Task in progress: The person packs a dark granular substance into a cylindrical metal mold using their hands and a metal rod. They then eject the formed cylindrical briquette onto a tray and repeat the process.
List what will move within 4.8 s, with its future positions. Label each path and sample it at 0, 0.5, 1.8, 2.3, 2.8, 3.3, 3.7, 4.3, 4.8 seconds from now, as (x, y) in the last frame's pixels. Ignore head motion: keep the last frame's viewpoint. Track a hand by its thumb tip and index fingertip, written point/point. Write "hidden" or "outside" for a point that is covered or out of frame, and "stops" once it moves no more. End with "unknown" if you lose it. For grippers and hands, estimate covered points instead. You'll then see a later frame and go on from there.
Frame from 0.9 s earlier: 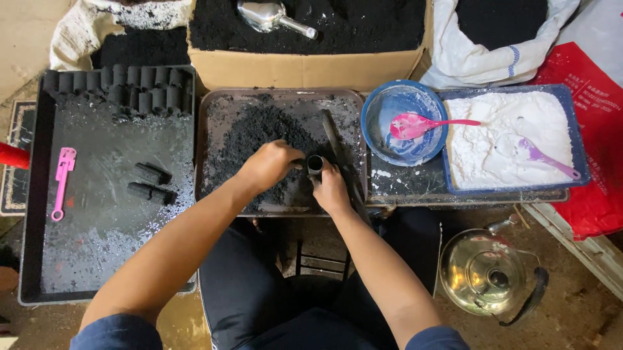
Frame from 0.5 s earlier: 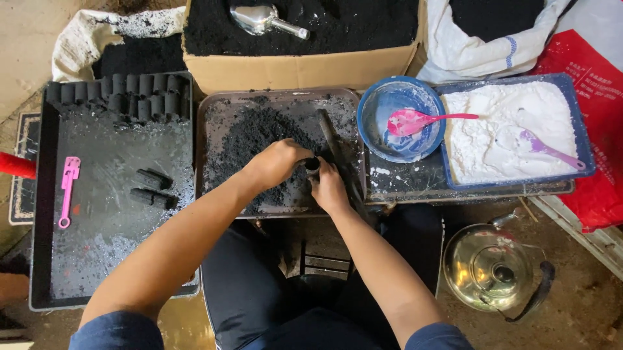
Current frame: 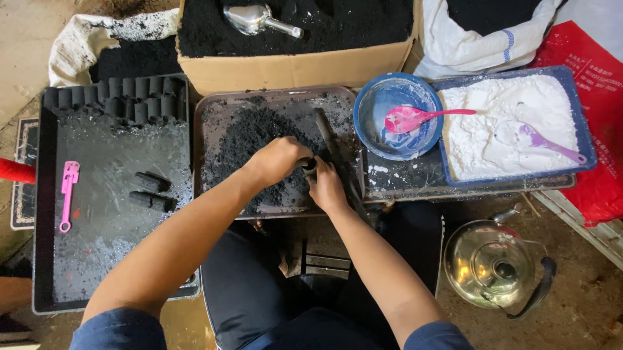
left hand: (304, 160)/(311, 157) (296, 160)/(313, 155) (297, 159)/(303, 161) (304, 162)/(322, 158) (296, 161)/(320, 146) (264, 167)/(260, 142) (246, 173)/(220, 161) (271, 207)/(270, 175) (279, 187)/(278, 170)

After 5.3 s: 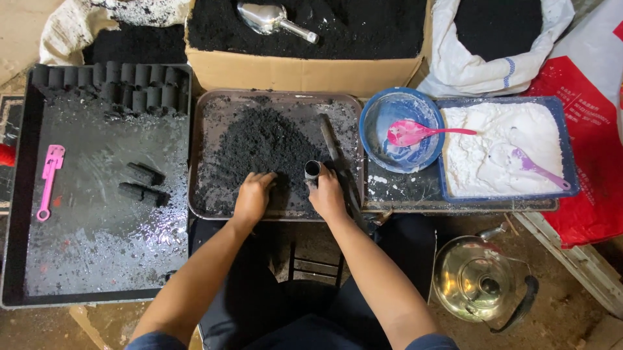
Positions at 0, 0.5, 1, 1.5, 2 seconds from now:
left hand: (273, 183)/(275, 177) (294, 163)/(304, 154) (307, 161)/(318, 159) stops

